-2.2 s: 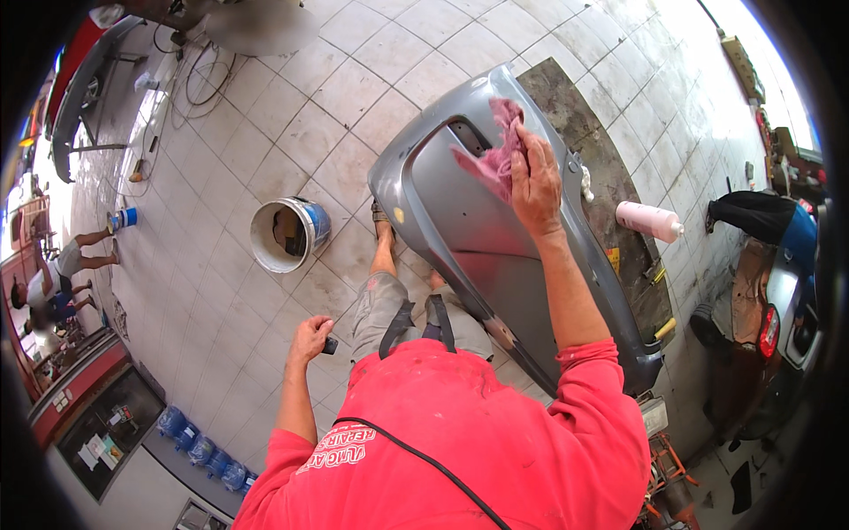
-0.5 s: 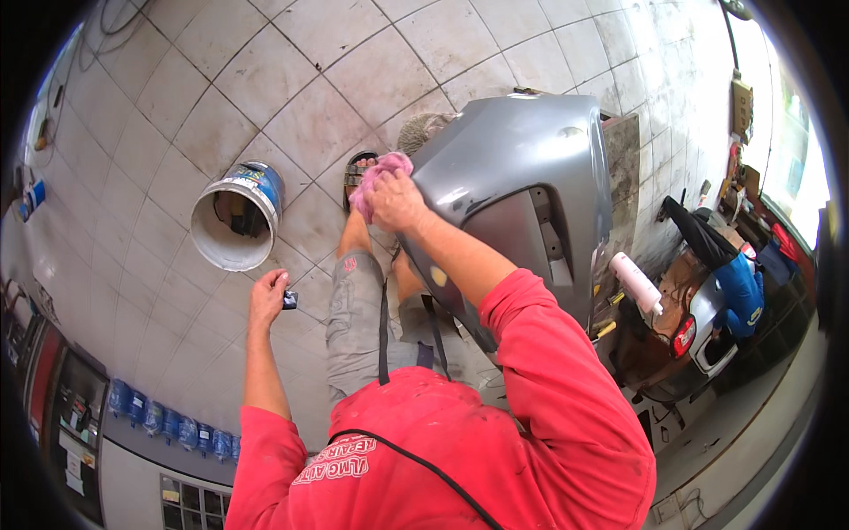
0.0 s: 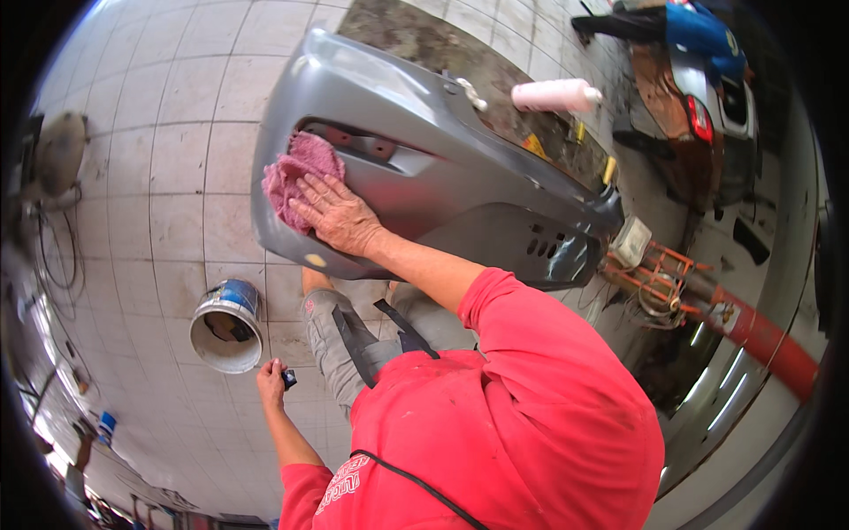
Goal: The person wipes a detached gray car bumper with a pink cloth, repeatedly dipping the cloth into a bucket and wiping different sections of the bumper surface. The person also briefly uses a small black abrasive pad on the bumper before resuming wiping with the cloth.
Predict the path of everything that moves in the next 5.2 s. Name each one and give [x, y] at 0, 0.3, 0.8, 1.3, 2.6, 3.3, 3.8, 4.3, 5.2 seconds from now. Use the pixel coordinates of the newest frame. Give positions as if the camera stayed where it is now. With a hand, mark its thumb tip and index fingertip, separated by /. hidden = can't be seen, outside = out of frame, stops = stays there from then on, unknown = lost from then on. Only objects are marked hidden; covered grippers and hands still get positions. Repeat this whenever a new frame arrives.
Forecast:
pink cloth: [300, 178] [430, 172] [578, 200] [459, 126] [592, 234] [520, 233] [417, 232] [536, 250] [597, 231]
small black abrasive pad: [288, 379] [298, 373] [332, 374] [337, 351] [463, 323] [388, 412] [399, 392] [390, 375] [486, 329]
left hand: [276, 359]/[280, 361] [291, 349]/[291, 352] [331, 352]/[324, 351] [338, 328]/[332, 330] [472, 302]/[458, 305] [384, 394]/[377, 395] [392, 376]/[387, 375] [391, 354]/[382, 356] [495, 307]/[480, 307]
right hand: [317, 228]/[297, 205] [420, 219]/[434, 179] [568, 205]/[575, 191] [440, 142]/[447, 123] [586, 234]/[596, 234] [499, 246]/[522, 220] [392, 261]/[409, 221] [529, 266]/[544, 246] [593, 229]/[598, 231]

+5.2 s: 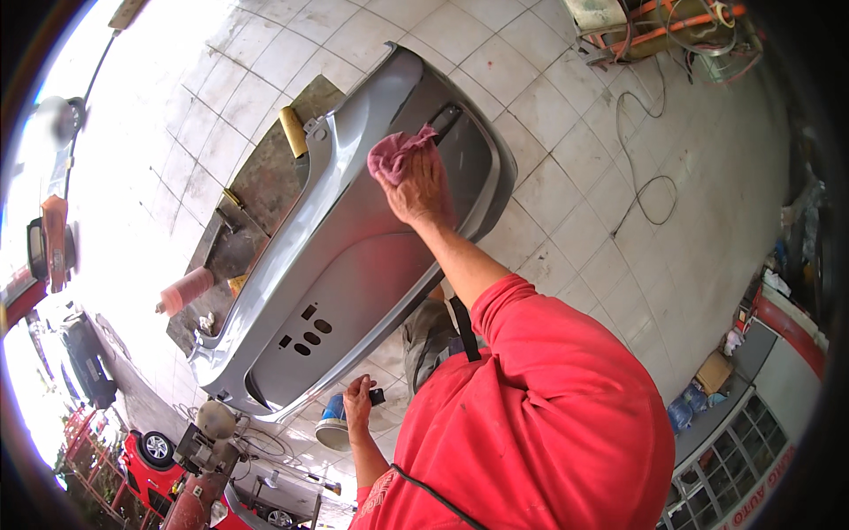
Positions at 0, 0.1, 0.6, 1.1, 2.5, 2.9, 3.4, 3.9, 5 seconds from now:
pink cloth: [399, 154] [425, 142] [405, 128] [475, 164] hidden [423, 256] [346, 229] [275, 258] [257, 327]
small black abrasive pad: [375, 396] [377, 392] [378, 381] [435, 373] [465, 355] [501, 406] [527, 396] [465, 434] [343, 450]
left hand: [365, 377]/[368, 376] [368, 375]/[371, 374] [367, 362]/[370, 361] [426, 349]/[429, 355] [448, 333]/[447, 332] [484, 403]/[488, 401] [512, 398]/[519, 395] [449, 435]/[455, 430] [330, 449]/[332, 445]
right hand: [381, 174]/[411, 143] [392, 164]/[416, 131] [366, 136]/[369, 109] [479, 122]/[473, 119] [502, 200]/[481, 201] [414, 283]/[400, 293] [311, 352]/[313, 339] [272, 363]/[240, 339] [236, 418]/[238, 408]

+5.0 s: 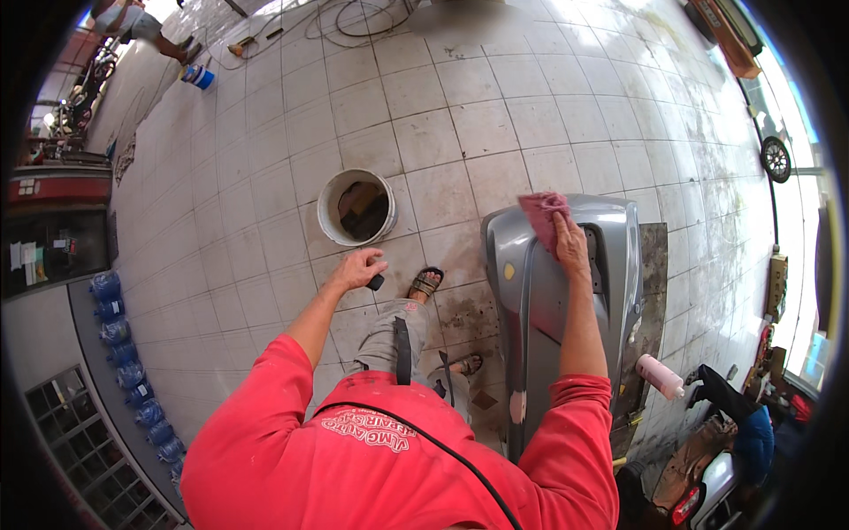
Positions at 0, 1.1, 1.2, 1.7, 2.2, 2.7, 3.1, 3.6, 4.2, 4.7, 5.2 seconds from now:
pink cloth: [544, 216] [375, 180] [375, 180] [375, 180] [375, 180] [375, 180] [375, 180] [375, 180] hidden hidden hidden
small black abrasive pad: [375, 281] [353, 251] [353, 256] hidden hidden hidden hidden hidden hidden hidden hidden
left hand: [389, 264]/[385, 253] [355, 242]/[356, 239] [353, 251]/[356, 246] [388, 225]/[390, 210] [378, 342]/[379, 333] [379, 352]/[384, 338] [264, 332]/[266, 317] [212, 333]/[215, 318] [196, 327]/[200, 328] [208, 305]/[215, 309] [139, 240]/[143, 241]
right hand: [560, 218]/[556, 215] [478, 351]/[498, 341] [471, 385]/[489, 380] [446, 404]/[455, 401] [392, 455]/[388, 455] [337, 446]/[336, 441] [374, 442]/[378, 441] [331, 393]/[343, 387] [307, 309]/[320, 309] [186, 183]/[197, 175] [201, 197]/[216, 193]

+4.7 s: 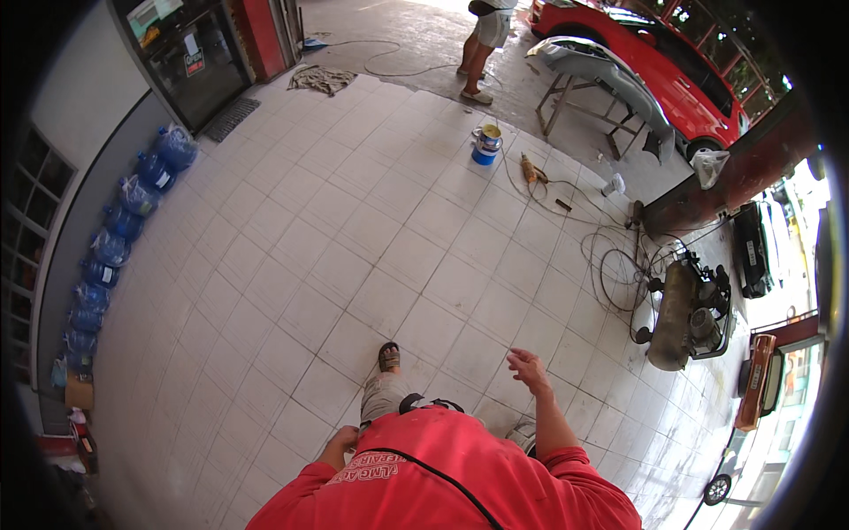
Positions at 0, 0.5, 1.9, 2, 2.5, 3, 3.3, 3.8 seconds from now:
left hand: [367, 432]/[362, 433] [317, 255]/[316, 257] [328, 95]/[327, 100] [323, 105]/[322, 110] [320, 72]/[319, 76] [333, 33]/[333, 36] [340, 36]/[339, 40] [335, 16]/[334, 19]
right hand: [508, 359]/[510, 352] [482, 362]/[487, 365] [416, 110]/[420, 117] [405, 80]/[407, 86] [393, 54]/[397, 60] [402, 54]/[405, 61] [402, 13]/[405, 16] [397, 12]/[401, 18]

